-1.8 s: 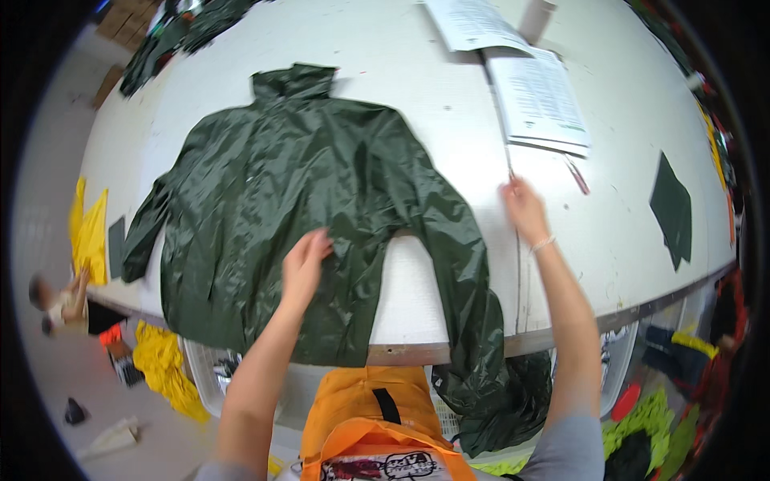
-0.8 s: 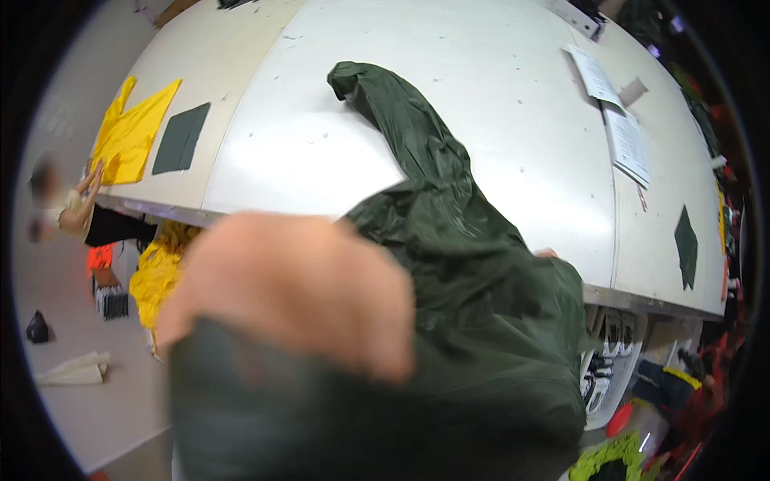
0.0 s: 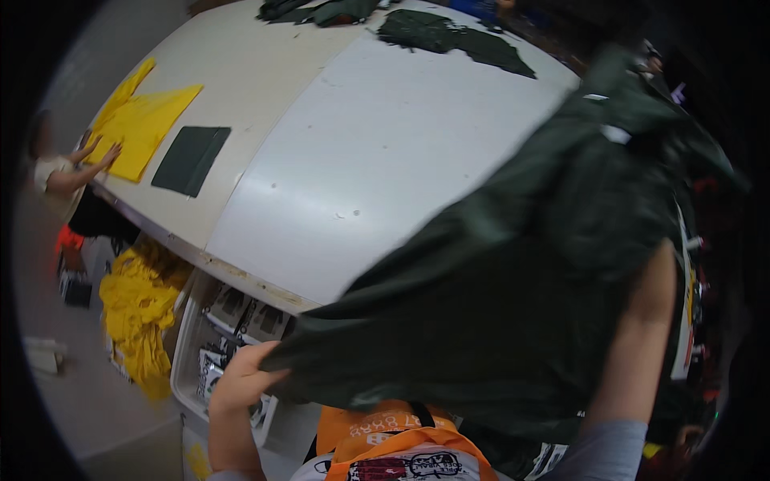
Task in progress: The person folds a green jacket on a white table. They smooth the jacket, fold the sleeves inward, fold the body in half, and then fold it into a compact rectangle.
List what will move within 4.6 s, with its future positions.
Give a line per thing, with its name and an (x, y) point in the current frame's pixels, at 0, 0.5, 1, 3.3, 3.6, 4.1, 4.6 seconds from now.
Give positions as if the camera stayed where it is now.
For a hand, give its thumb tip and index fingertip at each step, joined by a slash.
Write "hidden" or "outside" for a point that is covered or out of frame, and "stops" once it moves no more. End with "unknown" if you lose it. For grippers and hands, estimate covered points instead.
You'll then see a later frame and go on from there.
dark green rain jacket: (505, 295) (401, 256) (398, 232) (441, 260) (455, 261) (428, 274) (423, 219)
left hand: (289, 370)/(296, 352) (295, 243)/(264, 217) (284, 148)/(270, 140) (230, 282)/(238, 291) (189, 263)/(207, 264) (186, 303)/(201, 307) (219, 180)/(220, 179)
right hand: (626, 158)/(651, 123) (477, 246)/(489, 220) (495, 207)/(503, 187) (560, 395)/(553, 403) (568, 391)/(570, 396) (546, 402)/(537, 389) (565, 276)/(570, 259)

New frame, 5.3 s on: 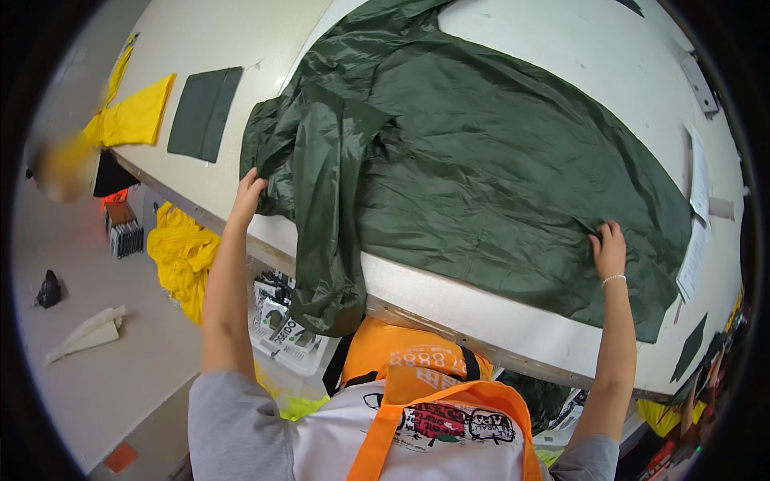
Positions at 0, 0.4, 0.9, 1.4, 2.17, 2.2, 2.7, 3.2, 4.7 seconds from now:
dark green rain jacket: (469, 168) (444, 174) (463, 174) (451, 185) (530, 199) (530, 196) (507, 178) (534, 192) (596, 286)
left hand: (268, 178)/(268, 166) (263, 194)/(254, 195) (271, 196)/(259, 191) (263, 191)/(257, 188) (436, 189)/(440, 146) (439, 188)/(443, 145) (388, 205)/(389, 153) (358, 48)/(342, 35) (427, 234)/(431, 197)
right hand: (595, 238)/(600, 228) (601, 230)/(608, 228) (452, 272)/(454, 266) (502, 299)/(501, 270) (625, 289)/(623, 290) (621, 288)/(620, 289) (575, 251)/(583, 228) (634, 158)/(633, 146) (670, 354)/(665, 351)

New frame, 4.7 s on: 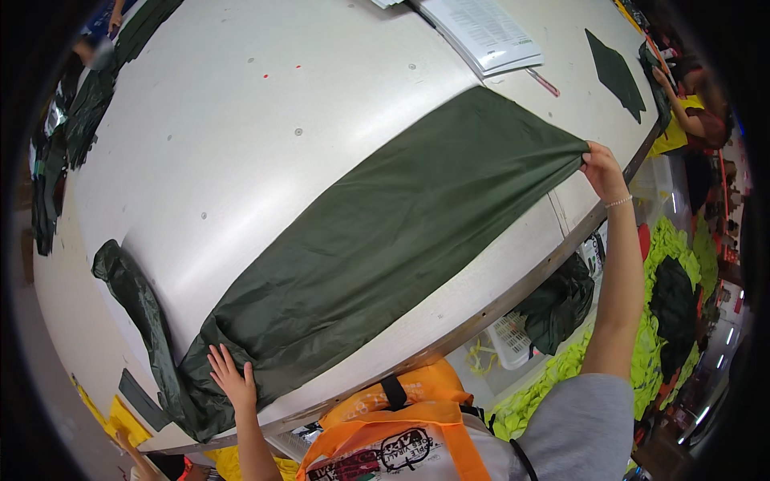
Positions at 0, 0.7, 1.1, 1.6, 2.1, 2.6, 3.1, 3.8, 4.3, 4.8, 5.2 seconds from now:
dark green rain jacket: (385, 234) (406, 211) (383, 188) (372, 212) (358, 230) (280, 310) (233, 368) (216, 377) (224, 370) (174, 443) (229, 355)
left hand: (247, 363)/(222, 345) (441, 101)/(442, 99) (504, 162)/(494, 107) (488, 210)/(491, 170) (388, 308)/(366, 257) (358, 320)/(325, 287) (274, 393)/(240, 383) (211, 410)/(184, 399) (187, 394)/(163, 386) (170, 391)/(165, 388) (172, 376)/(154, 367)
right hand: (584, 143)/(574, 148) (504, 125)/(505, 112) (454, 120)/(447, 99) (558, 107)/(542, 116) (513, 94)/(516, 68) (449, 211)/(427, 188) (229, 215)/(225, 202) (131, 199)/(134, 186) unknown

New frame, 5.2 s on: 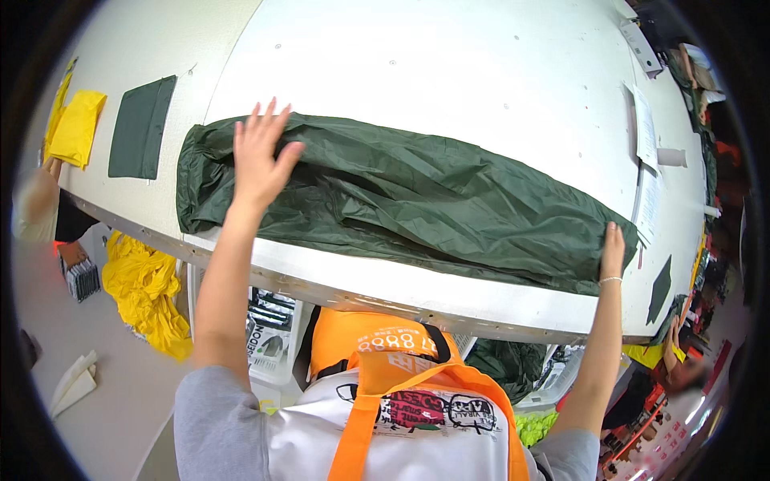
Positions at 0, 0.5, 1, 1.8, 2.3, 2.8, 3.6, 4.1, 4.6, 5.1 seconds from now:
dark green rain jacket: (415, 198) (410, 203) (397, 196) (404, 197) (445, 211) (469, 213) (408, 211) (281, 192) (362, 193) (374, 195)
left hand: (294, 142)/(283, 110) (303, 158)/(283, 144) (268, 139)/(252, 137) (314, 156)/(289, 115) (313, 166)/(292, 128) (476, 229)/(472, 182) (485, 223)/(475, 180) (461, 225)/(455, 199) (478, 274)/(483, 253) (265, 172)/(256, 165)
right hand: (614, 224)/(608, 228) (569, 214)/(575, 209) (404, 249)/(377, 228) (394, 219)/(394, 180) (541, 222)/(555, 205) (562, 273)/(561, 283) (655, 198)/(635, 164) (335, 145)/(328, 126) (520, 162)/(526, 166) (411, 183)/(411, 171)

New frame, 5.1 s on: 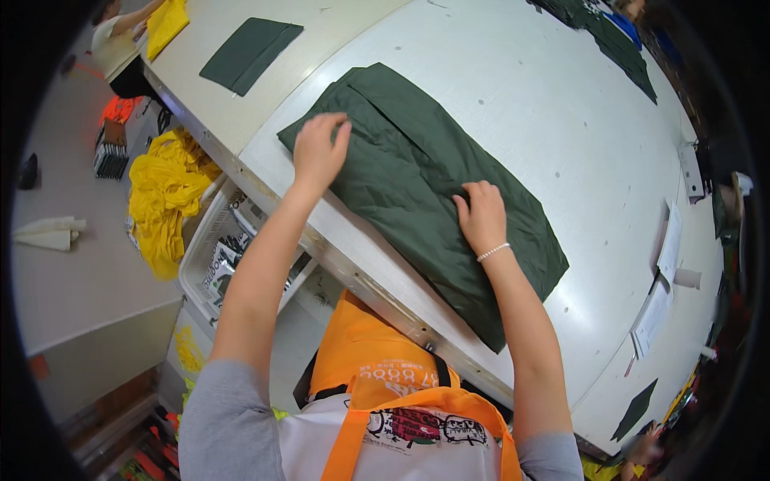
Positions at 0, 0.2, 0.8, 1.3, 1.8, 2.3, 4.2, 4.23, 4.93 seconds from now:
dark green rain jacket: (427, 192) (417, 180) (389, 154) (378, 149) (399, 161) (405, 143) (401, 143) (401, 142) (390, 141)
left hand: (351, 130)/(346, 122) (367, 91)/(350, 80) (341, 98)/(333, 102) (281, 99)/(280, 102) (335, 141)/(322, 134) (340, 124)/(333, 113) (338, 141)/(340, 137) (341, 145)/(342, 141) (327, 114)/(320, 98)
right hand: (460, 199)/(464, 188) (426, 203)/(424, 190) (423, 161)/(433, 156) (372, 113)/(377, 107) (397, 97)/(418, 103) (410, 80)/(415, 78) (422, 72)/(426, 85) (424, 71)/(425, 80) (408, 72)/(420, 88)

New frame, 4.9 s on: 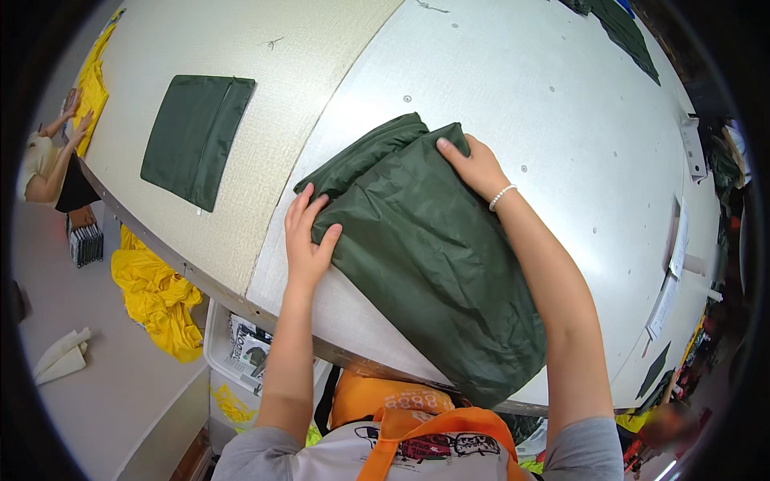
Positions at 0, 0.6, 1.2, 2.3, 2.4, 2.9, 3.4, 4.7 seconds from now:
dark green rain jacket: (433, 253) (453, 292) (462, 301) (464, 295) (459, 289) (458, 285) (453, 356) (453, 307)
left hand: (341, 225)/(323, 201) (409, 281)/(415, 232) (397, 268)/(402, 228) (493, 329)/(510, 298) (494, 320)/(505, 289) (497, 309)/(511, 279) (498, 375)/(506, 340) (378, 270)/(372, 263)
right hand: (436, 140)/(446, 149) (404, 192)/(415, 177) (407, 219)/(430, 176) (548, 331)/(562, 319) (551, 328)/(563, 316) (546, 342)/(567, 319) (516, 362)/(521, 324) (510, 243)/(504, 232)

